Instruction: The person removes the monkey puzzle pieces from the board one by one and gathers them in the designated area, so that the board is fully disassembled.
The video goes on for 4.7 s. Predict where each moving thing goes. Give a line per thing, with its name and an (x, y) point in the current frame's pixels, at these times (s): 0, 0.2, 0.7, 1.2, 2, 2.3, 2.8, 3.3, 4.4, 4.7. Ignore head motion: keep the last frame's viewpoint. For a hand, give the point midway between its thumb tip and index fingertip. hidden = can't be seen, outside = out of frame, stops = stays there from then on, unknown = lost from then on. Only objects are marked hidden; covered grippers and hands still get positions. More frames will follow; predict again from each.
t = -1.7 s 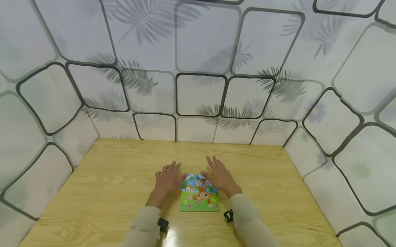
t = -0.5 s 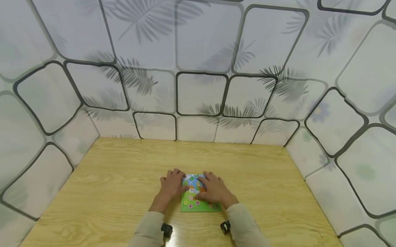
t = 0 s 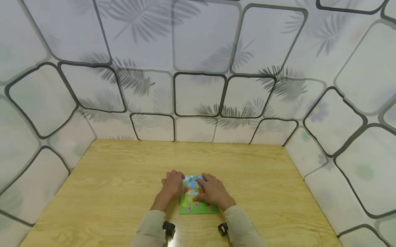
puzzle piece with sky, cloud and leaves: (189, 181) (189, 181) (189, 181) (189, 180) (160, 176) (153, 177) (145, 176) stops
left hand: (187, 184) (187, 183) (187, 183) (186, 179) (159, 173) (150, 174) (141, 175) (144, 173) (193, 183) (195, 183)

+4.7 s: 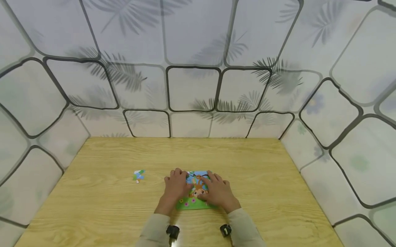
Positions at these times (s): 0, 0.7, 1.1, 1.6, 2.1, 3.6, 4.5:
puzzle piece with branch and monkey feet: (195, 176) (195, 176) (194, 176) (195, 177) (188, 174) (156, 173) (156, 173)
left hand: (191, 179) (192, 180) (192, 180) (193, 178) (186, 170) (152, 171) (187, 176)
right hand: (199, 185) (199, 186) (199, 186) (200, 186) (201, 187) (200, 187) (207, 185)

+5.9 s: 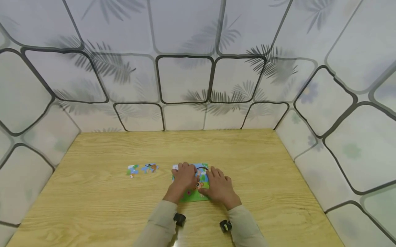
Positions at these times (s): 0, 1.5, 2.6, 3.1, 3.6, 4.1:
puzzle piece with sky and dark branch: (202, 168) (191, 166) (167, 166) stops
left hand: (198, 175) (191, 164) (165, 161) (170, 164) (177, 179) (181, 182)

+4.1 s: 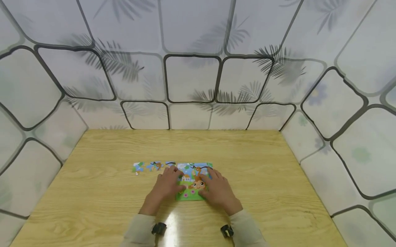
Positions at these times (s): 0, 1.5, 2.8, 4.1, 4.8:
puzzle piece with white house: (185, 179) (181, 176) (139, 179) stops
left hand: (185, 181) (178, 175) (133, 176) (179, 177) (195, 180)

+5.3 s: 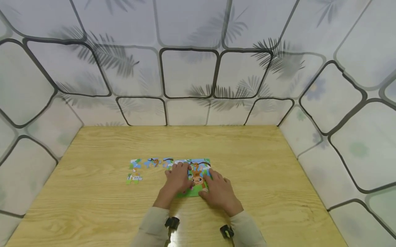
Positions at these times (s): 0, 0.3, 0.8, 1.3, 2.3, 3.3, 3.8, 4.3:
puzzle piece with monkey face: (194, 176) (194, 175) (175, 171) (161, 173) (152, 175) stops
left hand: (193, 177) (193, 173) (174, 170) (160, 170) (150, 172) (194, 175) (199, 179) (199, 177)
right hand: (201, 183) (201, 183) (201, 182) (201, 183) (201, 183) (208, 178) stops

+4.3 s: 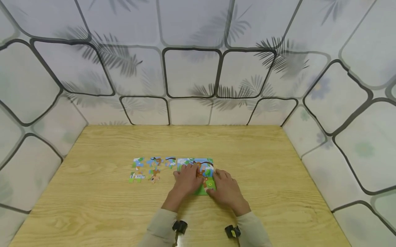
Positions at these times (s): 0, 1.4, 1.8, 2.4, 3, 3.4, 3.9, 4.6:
puzzle piece with green tree: (206, 174) (171, 171) (169, 172) hidden hidden hidden hidden (169, 173)
green puzzle piece with flowers: (184, 189) (184, 189) (184, 189) (184, 189) (184, 189) (184, 189) (185, 189) (162, 185)
left hand: (201, 177) (169, 170) (167, 169) (180, 179) (182, 184) (182, 186) (182, 185) (160, 180)
right hand: (210, 181) (210, 181) (211, 181) (210, 180) (202, 184) (200, 188) stops

